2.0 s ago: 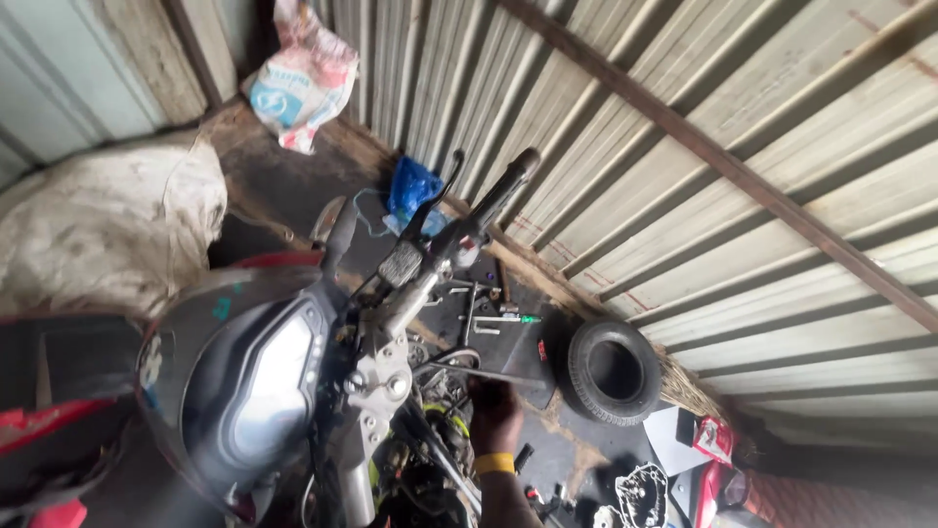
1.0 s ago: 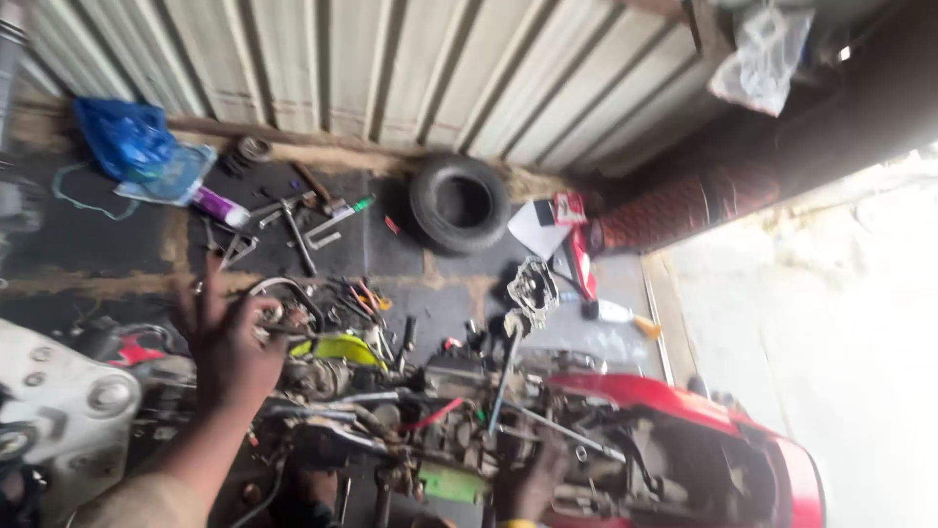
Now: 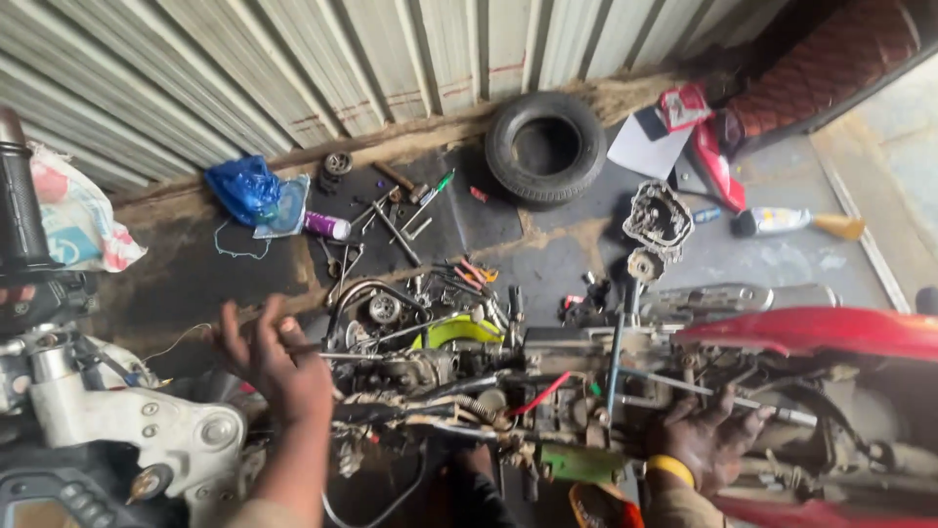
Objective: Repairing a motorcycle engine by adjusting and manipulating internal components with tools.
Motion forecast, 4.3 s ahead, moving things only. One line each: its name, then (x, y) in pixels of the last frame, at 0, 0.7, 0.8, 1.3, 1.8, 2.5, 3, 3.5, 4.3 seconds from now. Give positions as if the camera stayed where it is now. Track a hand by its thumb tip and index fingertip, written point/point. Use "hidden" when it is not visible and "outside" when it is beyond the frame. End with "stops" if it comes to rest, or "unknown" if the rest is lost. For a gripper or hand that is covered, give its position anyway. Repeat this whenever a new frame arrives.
steel T-handle socket wrench: (334, 355) (352, 363) (343, 365) (309, 349) (332, 354) (333, 321) (336, 333) (327, 345) (333, 339)
left hand: (295, 311)/(285, 290) (330, 311)/(334, 314) (347, 322)/(346, 321) (227, 337)/(240, 308) (320, 310)/(316, 323) (295, 278)/(307, 288) (300, 305)/(288, 279) (297, 308)/(299, 317) (311, 352)/(336, 311)
right hand: (688, 399)/(732, 387) (685, 395)/(730, 379) (686, 397)/(730, 381) (687, 394)/(730, 379) (684, 398)/(722, 385) (676, 389)/(716, 375) (677, 404)/(720, 388) (675, 399)/(717, 389) (372, 361)/(360, 315)

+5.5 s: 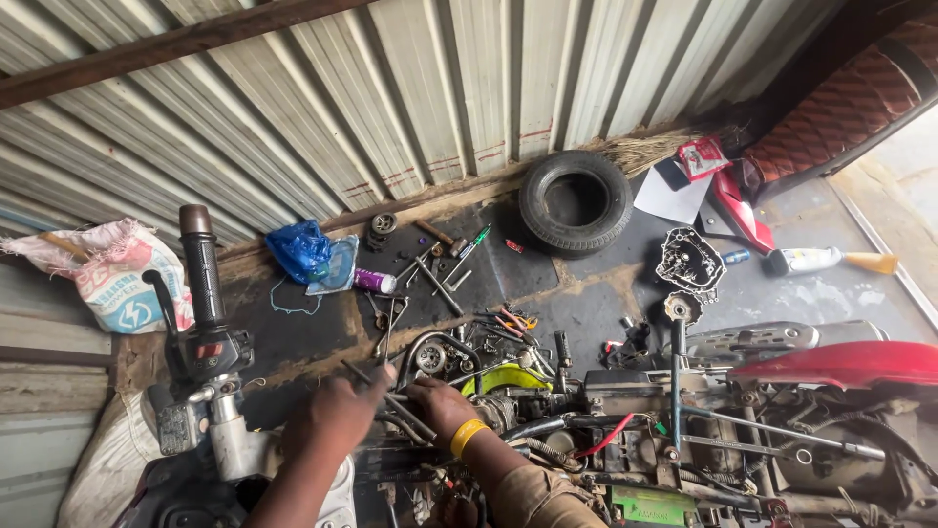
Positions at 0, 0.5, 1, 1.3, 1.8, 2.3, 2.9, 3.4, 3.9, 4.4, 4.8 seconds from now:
steel T-handle socket wrench: (396, 397) (401, 394) (399, 391) (401, 389) (405, 391) (408, 390) (416, 382) (415, 397) (410, 404) (410, 396) (413, 390)
left hand: (384, 379)/(368, 394) (386, 377)/(365, 398) (384, 386)/(371, 343) (375, 389)/(385, 368) (387, 388)/(394, 384) (388, 365)/(378, 364) (391, 378)/(385, 381) (390, 408)/(416, 374) (394, 401)/(377, 367) (403, 395)/(382, 392) (401, 394)/(379, 379)

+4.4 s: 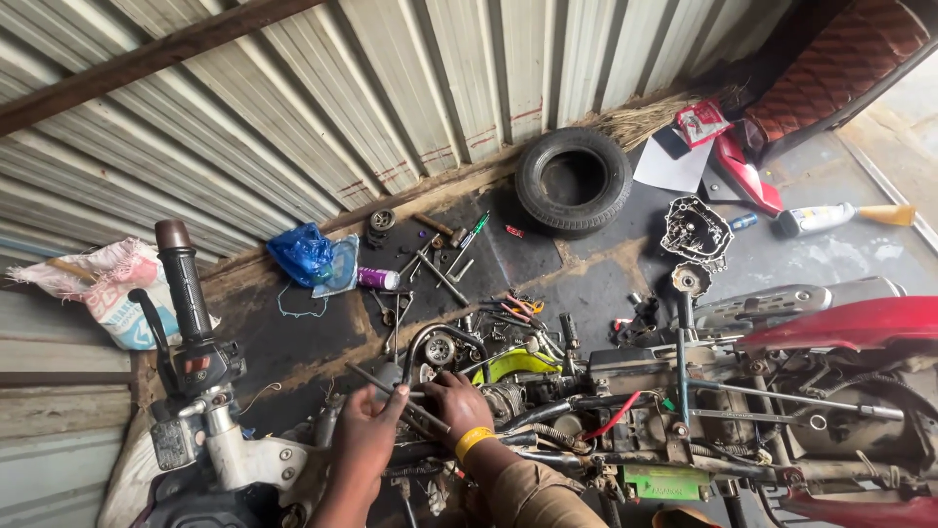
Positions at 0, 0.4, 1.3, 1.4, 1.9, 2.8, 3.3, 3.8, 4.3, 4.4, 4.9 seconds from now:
steel T-handle socket wrench: (410, 395) (413, 388) (413, 393) (412, 395) (414, 392) (415, 395) (406, 401) (418, 399) (424, 395) (424, 388) (380, 380)
left hand: (402, 394)/(381, 392) (399, 393)/(376, 381) (402, 384)/(390, 382) (398, 391)/(370, 367) (405, 397)/(392, 378) (398, 381)/(373, 385) (385, 406)/(388, 388) (402, 373)/(386, 382) (408, 378)/(396, 384) (408, 384)/(397, 385) (409, 395)/(390, 391)
right hand: (425, 416)/(421, 390) (429, 406)/(421, 386) (426, 409)/(423, 386) (428, 409)/(422, 387) (432, 408)/(423, 386) (434, 409)/(428, 388) (430, 411)/(427, 394) (430, 409)/(424, 392) (432, 410)/(427, 390) (434, 402)/(432, 381) (357, 373)/(384, 372)

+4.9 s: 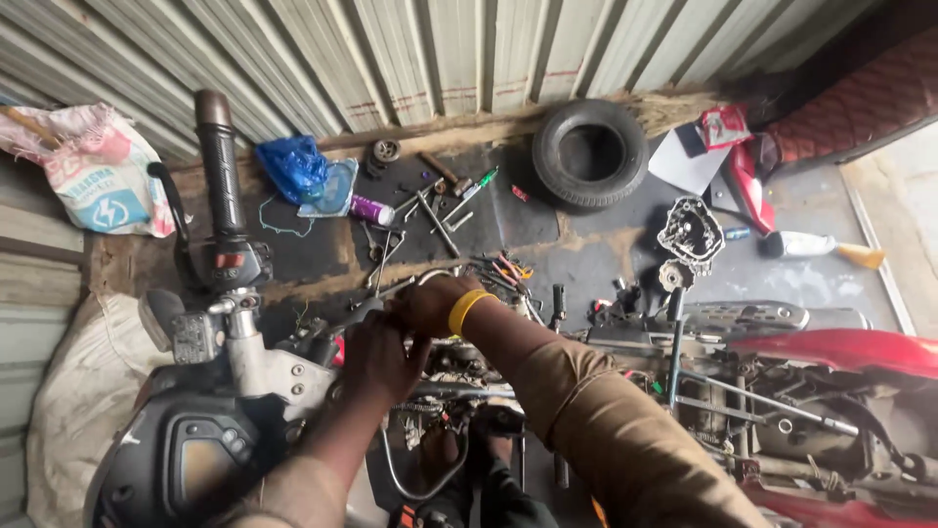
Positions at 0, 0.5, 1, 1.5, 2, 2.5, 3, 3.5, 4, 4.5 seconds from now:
steel T-handle socket wrench: (402, 315) (401, 341) (404, 365) (395, 347) (412, 342) (418, 337) (421, 331) (449, 315) (442, 323) (448, 314)
left hand: (429, 335)/(407, 329) (388, 313)/(389, 325) (359, 306)/(335, 315) (344, 303)/(346, 307) (362, 307)/(354, 311) (380, 300)/(371, 303) (376, 287)/(374, 285) (392, 274)/(403, 271) (383, 288)/(399, 288) (397, 283)/(409, 282)
right hand: (384, 304)/(405, 308) (407, 347)/(415, 343) (407, 347)/(397, 341) (389, 343)/(386, 343) (385, 370)/(386, 369) (396, 364)/(376, 393) (494, 366)/(493, 371) (564, 335)/(572, 330) (560, 341)/(567, 339) (559, 341)/(565, 340)

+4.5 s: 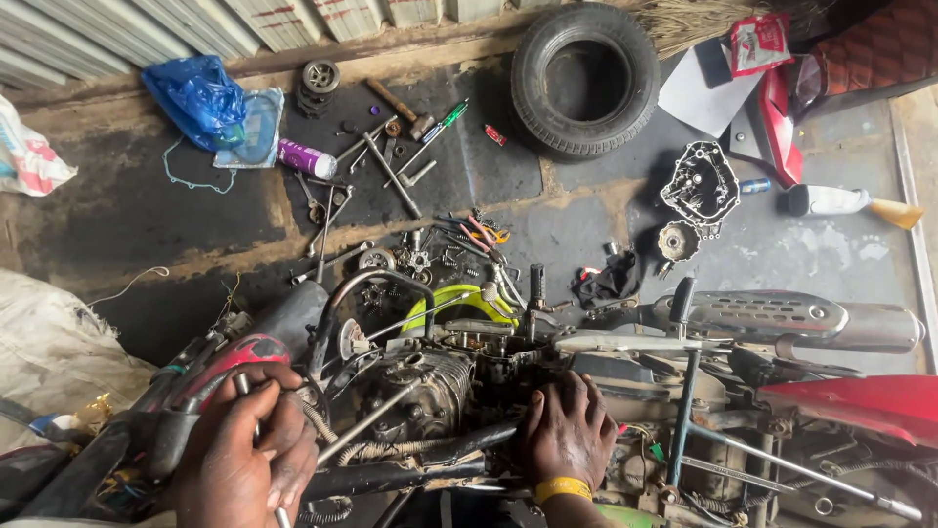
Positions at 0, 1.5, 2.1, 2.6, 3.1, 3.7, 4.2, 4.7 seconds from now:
steel T-handle socket wrench: (359, 428) (368, 444) (387, 448) (373, 438) (360, 429) (367, 429) (346, 438) (314, 456)
left hand: (270, 387)/(290, 383) (297, 444)/(323, 462) (335, 458)/(339, 519) unknown
right hand: (536, 397)/(545, 387) (540, 400)/(546, 389) (538, 402)/(547, 388) (541, 402)/(549, 390) (542, 404)/(548, 391) (546, 404)/(554, 387) (520, 394)/(542, 371) (267, 380)/(267, 426)

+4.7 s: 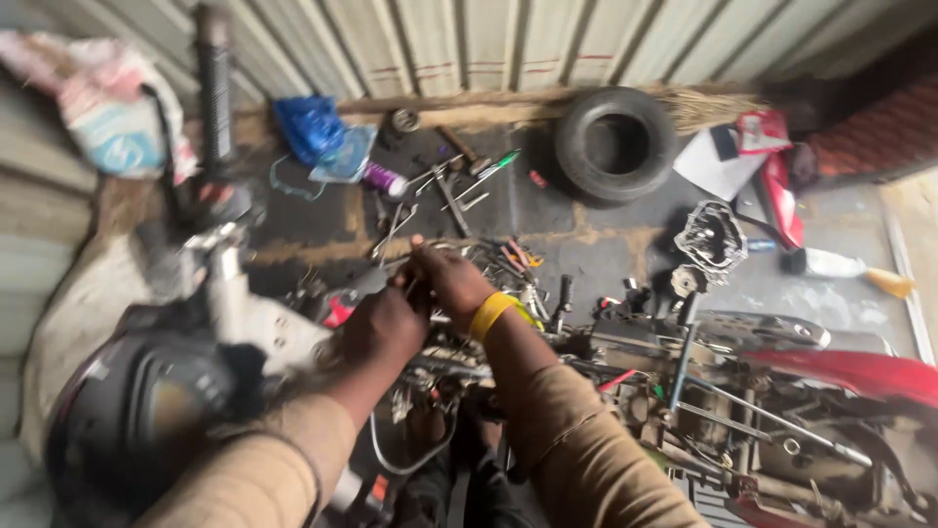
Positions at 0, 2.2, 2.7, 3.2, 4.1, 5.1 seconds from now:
steel T-handle socket wrench: (425, 305) (436, 332) (431, 335) (459, 364) (417, 348) (408, 348)
left hand: (423, 288)/(407, 300) (421, 301)/(411, 308) (404, 294)/(398, 312) (462, 349)/(456, 313) (392, 348)/(377, 319) (383, 364)/(369, 326)

